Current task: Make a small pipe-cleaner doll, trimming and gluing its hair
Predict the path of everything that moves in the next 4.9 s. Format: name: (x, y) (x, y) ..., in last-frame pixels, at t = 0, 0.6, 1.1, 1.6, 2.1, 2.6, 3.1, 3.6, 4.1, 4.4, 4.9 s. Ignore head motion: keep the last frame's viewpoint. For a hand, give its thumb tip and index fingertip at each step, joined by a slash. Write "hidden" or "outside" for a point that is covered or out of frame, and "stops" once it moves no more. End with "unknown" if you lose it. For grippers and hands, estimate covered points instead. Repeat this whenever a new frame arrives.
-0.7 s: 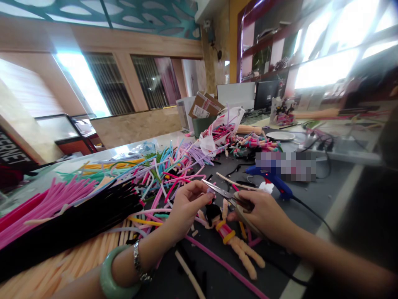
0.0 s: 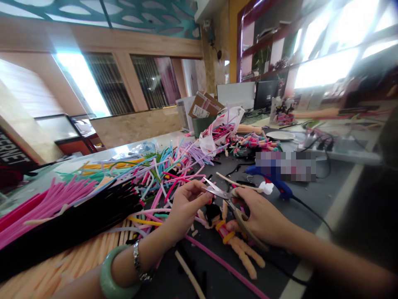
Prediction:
left hand: (214, 194)/(208, 193) (214, 195)/(211, 194) (212, 193)/(210, 191) (211, 191)/(210, 189) (211, 191)/(210, 190) (209, 191)/(208, 191) (212, 191)/(210, 192) (212, 189)/(211, 188) (205, 190)/(206, 191) (205, 190)/(205, 192) (211, 192)/(211, 194)
right hand: (229, 222)/(234, 205) (228, 218)/(236, 207) (226, 217)/(238, 209) (227, 215)/(238, 208) (226, 218)/(237, 208) (226, 229)/(234, 207) (224, 225)/(233, 205) (219, 223)/(228, 203) (222, 217)/(230, 199) (224, 213)/(232, 198) (223, 213)/(232, 197)

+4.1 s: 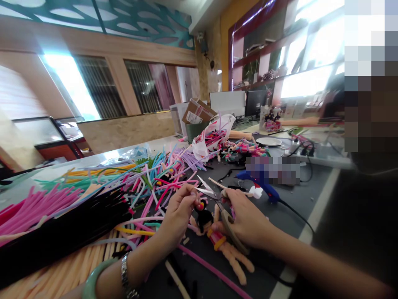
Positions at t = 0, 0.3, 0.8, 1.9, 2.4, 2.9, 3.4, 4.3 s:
tiny pale pink pipe-cleaner piece: (197, 195) (198, 195) (202, 196) (201, 193) (202, 196) (201, 200) (204, 199) (200, 194)
left hand: (197, 196)/(197, 197) (197, 196)/(197, 199) (202, 198)/(202, 200) (200, 195)/(199, 197) (203, 198)/(200, 202) (200, 203)/(198, 213) (203, 201)/(205, 206) (203, 197)/(202, 195)

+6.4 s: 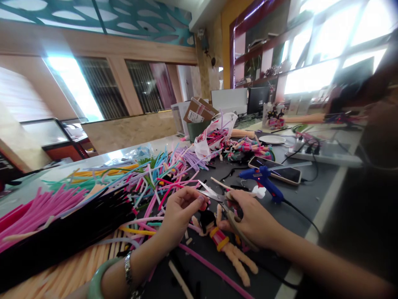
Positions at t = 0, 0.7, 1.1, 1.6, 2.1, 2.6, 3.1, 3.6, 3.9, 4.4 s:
right hand: (221, 221)/(230, 209) (222, 224)/(229, 211) (223, 224)/(229, 211) (222, 229)/(228, 213) (221, 228)/(229, 214) (222, 225)/(231, 216) (222, 224)/(236, 217) (222, 216)/(239, 216) (220, 220)/(233, 211) (223, 223)/(228, 210)

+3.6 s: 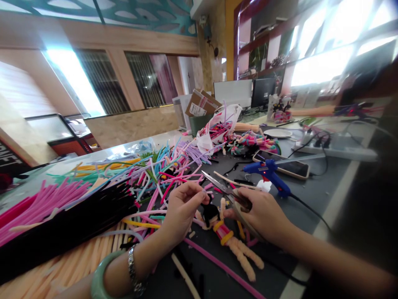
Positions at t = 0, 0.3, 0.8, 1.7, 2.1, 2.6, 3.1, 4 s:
right hand: (225, 210)/(243, 210) (224, 213)/(237, 205) (226, 217)/(232, 204) (226, 216)/(233, 204) (227, 211)/(233, 201) (226, 215)/(233, 204) (224, 216)/(236, 207) (223, 222)/(234, 209)

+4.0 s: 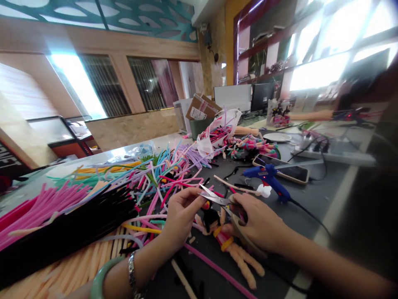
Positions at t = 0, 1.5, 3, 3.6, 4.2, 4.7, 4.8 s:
tiny pale pink pipe-cleaner piece: (204, 194) (203, 191) (199, 187) stops
left hand: (207, 197)/(205, 195) (205, 194)/(203, 192) (200, 190)/(196, 189) (198, 189)/(196, 187) (198, 190)/(199, 194) (198, 190)/(196, 187) (199, 190)/(197, 189)
right hand: (223, 228)/(234, 214) (226, 218)/(236, 212) (230, 215)/(243, 218) (228, 215)/(241, 219) stops

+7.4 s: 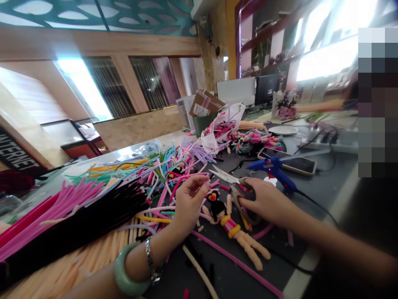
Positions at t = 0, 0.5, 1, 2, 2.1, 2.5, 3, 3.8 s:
blue hot glue gun: (274, 169) (274, 169) (273, 169) (276, 177) (273, 188) (266, 199) (263, 200) (262, 199)
tiny pale pink pipe-cleaner piece: (208, 179) (214, 185) (215, 188) (213, 187) (212, 187) (212, 187) (213, 189) (215, 190)
left hand: (209, 183)/(208, 179) (213, 187)/(209, 186) (215, 189)/(215, 189) (211, 189)/(213, 188) (211, 189)/(213, 188) (209, 189)/(213, 189) (210, 190)/(214, 190) (212, 192)/(215, 190)
right hand: (240, 196)/(239, 187) (245, 186)/(250, 186) (274, 177)/(288, 179) (271, 197)/(277, 194) (270, 207)/(274, 202) (272, 221)/(267, 213) (270, 225)/(273, 217) (269, 219)/(267, 215)

